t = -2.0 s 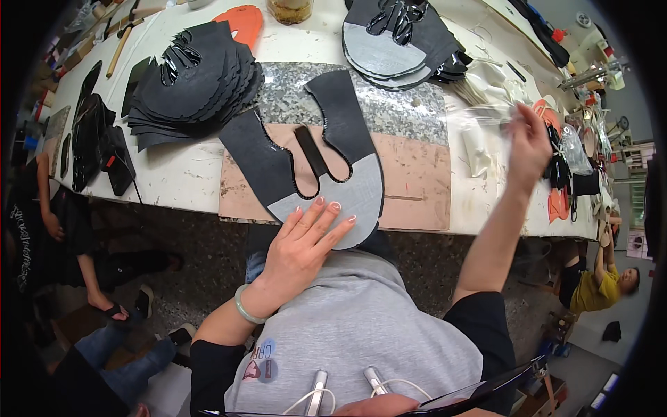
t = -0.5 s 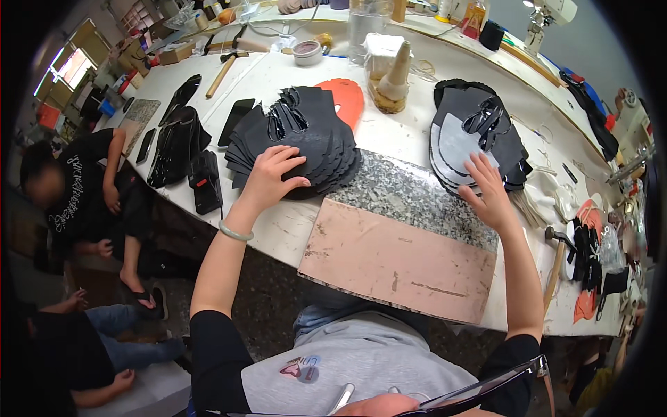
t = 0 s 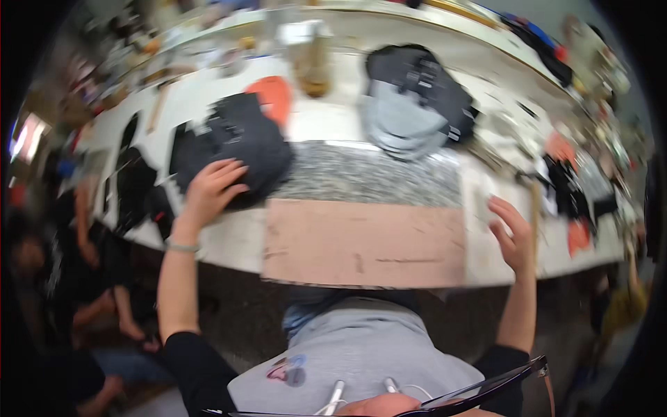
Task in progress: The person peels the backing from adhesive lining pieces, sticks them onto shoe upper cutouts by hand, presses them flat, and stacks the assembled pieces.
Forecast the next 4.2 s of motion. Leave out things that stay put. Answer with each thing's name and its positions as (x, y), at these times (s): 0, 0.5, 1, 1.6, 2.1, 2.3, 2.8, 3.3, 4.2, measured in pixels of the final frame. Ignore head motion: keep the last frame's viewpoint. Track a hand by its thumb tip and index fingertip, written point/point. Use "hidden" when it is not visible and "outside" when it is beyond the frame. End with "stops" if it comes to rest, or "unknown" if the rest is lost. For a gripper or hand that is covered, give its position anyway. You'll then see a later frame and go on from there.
black shoe upper cutout: (231, 136) (223, 137) (244, 44) (363, 216) stops
white adhesive lining piece: hidden (478, 196) (494, 192) (427, 233) (414, 235) (412, 234) (399, 247) (344, 218) (365, 250)
white adhesive lining piece: hidden hidden hidden hidden hidden hidden hidden (515, 203) (488, 204)
left hand: (239, 191)/(239, 172) (194, 162)/(196, 153) (241, 120)/(245, 105) (403, 261)/(406, 236) (405, 265)/(403, 230) (402, 262)/(403, 229) (391, 249)/(397, 227) (325, 218)/(308, 188) (327, 239)/(337, 230)
right hand: (491, 220)/(491, 205) (492, 209)/(497, 204) (498, 200)/(497, 200) (424, 248)/(409, 235) (414, 239)/(396, 233) (409, 235)/(394, 233) (402, 236)/(391, 236) (519, 207)/(517, 213) (400, 234)/(400, 208)

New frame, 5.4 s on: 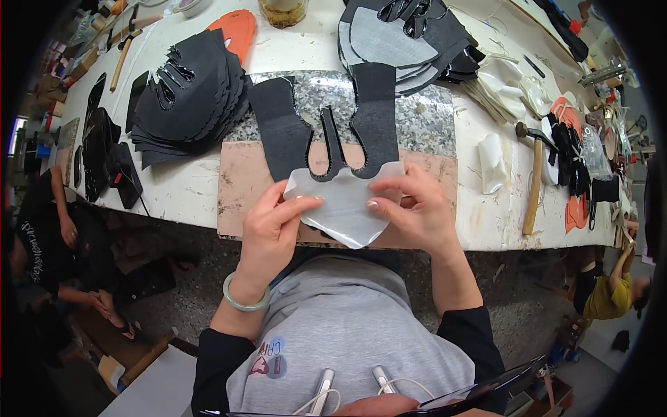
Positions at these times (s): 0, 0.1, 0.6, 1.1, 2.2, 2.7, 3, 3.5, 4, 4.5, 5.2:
left hand: (298, 207)/(313, 200) (298, 208)/(315, 199) (311, 205)/(309, 183) (313, 204)/(310, 183) (314, 208)/(311, 183) (309, 215)/(290, 179) (336, 255)/(336, 206) (320, 289)/(335, 235) (315, 249)/(318, 191) (345, 287)/(355, 224) (303, 202)/(303, 140)
right hand: (372, 206)/(377, 188) (370, 210)/(372, 190) (366, 201)/(369, 178) (367, 201)/(370, 177) (369, 202)/(370, 178) (391, 204)/(396, 174) (361, 237)/(353, 200) (368, 255)/(355, 203) (349, 250)/(335, 194) (375, 265)/(371, 200) (344, 269)/(331, 226)

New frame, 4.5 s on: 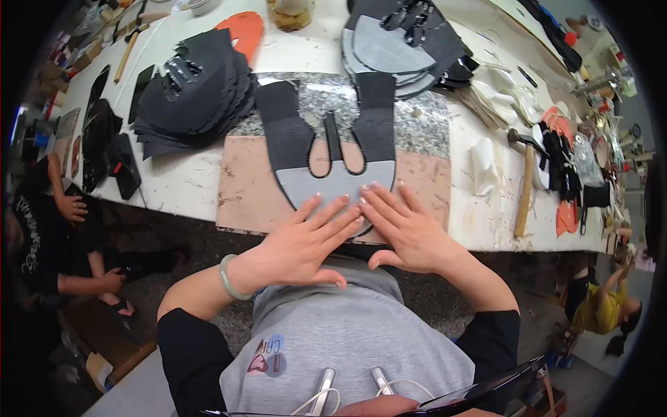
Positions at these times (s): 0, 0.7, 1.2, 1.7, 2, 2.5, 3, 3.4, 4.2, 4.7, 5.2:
black shoe upper cutout: (336, 158) (336, 158) (339, 164) (342, 191) (345, 191) (348, 193) (355, 192) (359, 204) (351, 189) (347, 186) (352, 203)
white adhesive lining piece: (339, 190) (339, 190) (336, 201) (344, 227) (348, 222) (357, 223) (353, 225) (340, 232) (348, 225) (356, 223) (365, 234)
clear plastic backing film: hidden hidden hidden hidden hidden hidden (356, 244) (346, 240) (352, 215) (439, 195) (442, 259)
left hand: (342, 281)/(354, 220) (304, 197)/(307, 138) (285, 255)/(283, 224) (331, 252)/(335, 257) (340, 257)/(344, 259) (352, 260)/(348, 259) (337, 259)/(331, 246) (327, 229)/(326, 215) (342, 258)/(314, 200) (352, 285)/(365, 236) (327, 248)/(355, 238)
right hand: (371, 261)/(369, 198) (340, 266)/(330, 221) (363, 249)/(344, 238) (374, 271)/(371, 260) (364, 262)/(358, 249) (368, 262)/(366, 253) (366, 245)/(367, 240) (344, 248)/(348, 235) (363, 218)/(367, 219) (479, 158)/(483, 161) (444, 305)/(429, 282)

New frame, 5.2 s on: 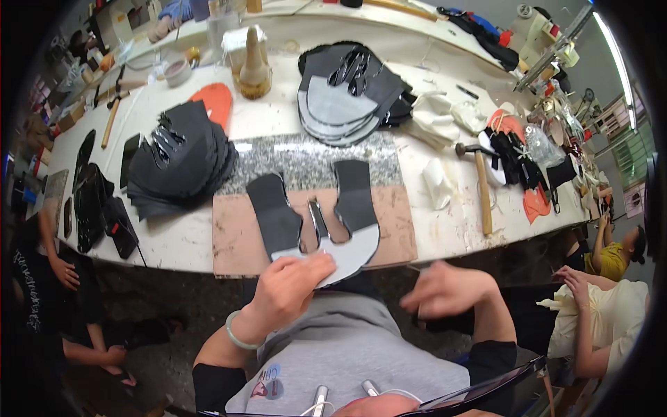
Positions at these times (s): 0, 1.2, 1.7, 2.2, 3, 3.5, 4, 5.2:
black shoe upper cutout: (323, 235) (345, 82) (346, 88) stops
black shoe upper cutout: (173, 146) (173, 146) (167, 151) (160, 116) (302, 205) stops
white adhesive lining piece: (339, 256) (331, 101) (338, 104) stops
white adhesive lining piece: (439, 183) (439, 183) (439, 183) (439, 183) (380, 192) (367, 212) (349, 234) (317, 226)
glossy translucent backing sheet: hidden hidden hidden hidden hidden hidden (376, 204) (439, 190)
left hand: (312, 280)/(333, 265) (225, 367)/(187, 349) (198, 195)/(191, 171) (127, 135)/(124, 127) (357, 242)/(361, 217) (349, 245)/(347, 215) (335, 236)/(335, 210) (302, 244)/(295, 223)
right hand: (430, 308)/(410, 292) (344, 152)/(344, 111) (370, 251)/(364, 229) (372, 273)/(365, 261) (394, 208)/(394, 199) (357, 223)/(345, 221) (348, 229)/(341, 231) (337, 221)/(349, 179)

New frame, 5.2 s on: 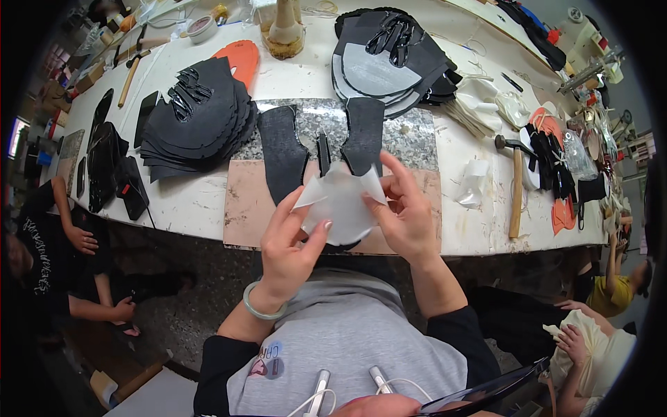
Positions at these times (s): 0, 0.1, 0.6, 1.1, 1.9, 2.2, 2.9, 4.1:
white adhesive lining piece: (340, 204) (340, 215) (340, 234) (332, 215) (331, 214) (330, 214) (330, 213) (323, 217)
left hand: (320, 221)/(315, 198) (315, 222)/(310, 205) (311, 241)/(310, 223) (303, 226)/(304, 206) (302, 227)/(301, 206) (303, 224)/(302, 204) (291, 230)/(291, 206) (319, 253)/(321, 217)
right hand: (362, 201)/(381, 157) (371, 200)/(373, 170) (385, 220)/(385, 210) (358, 219)/(361, 202) (356, 221)/(359, 201) (356, 220)/(360, 200) (366, 221)/(372, 198) (341, 227)/(333, 197)

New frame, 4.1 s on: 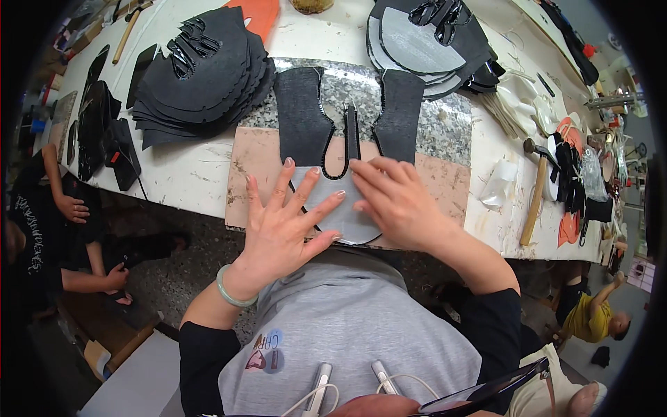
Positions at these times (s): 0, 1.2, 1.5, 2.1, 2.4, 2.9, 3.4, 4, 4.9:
black shoe upper cutout: (352, 158) (352, 158) (352, 158) (352, 172) (349, 185) (353, 195) (358, 200) (323, 181) (326, 179)
white adhesive lining piece: (342, 206) (342, 206) (342, 206) (347, 213) (347, 228) (352, 235) (370, 236) hidden hidden
left hand: (332, 238)/(338, 199) (318, 278)/(323, 218) (319, 279)/(325, 219) (286, 213)/(272, 174) (324, 255)/(333, 259) (348, 260)/(350, 271) (361, 265)/(359, 263) (352, 262)/(346, 259) (362, 260)/(352, 253)
right hand: (360, 213)/(356, 180) (349, 277)/(334, 239) (374, 273)/(346, 257) (369, 257)/(351, 246) (376, 262)/(363, 254) (373, 265)/(366, 249) (380, 261)/(374, 253) (360, 248)/(358, 229) (361, 237)/(356, 226)

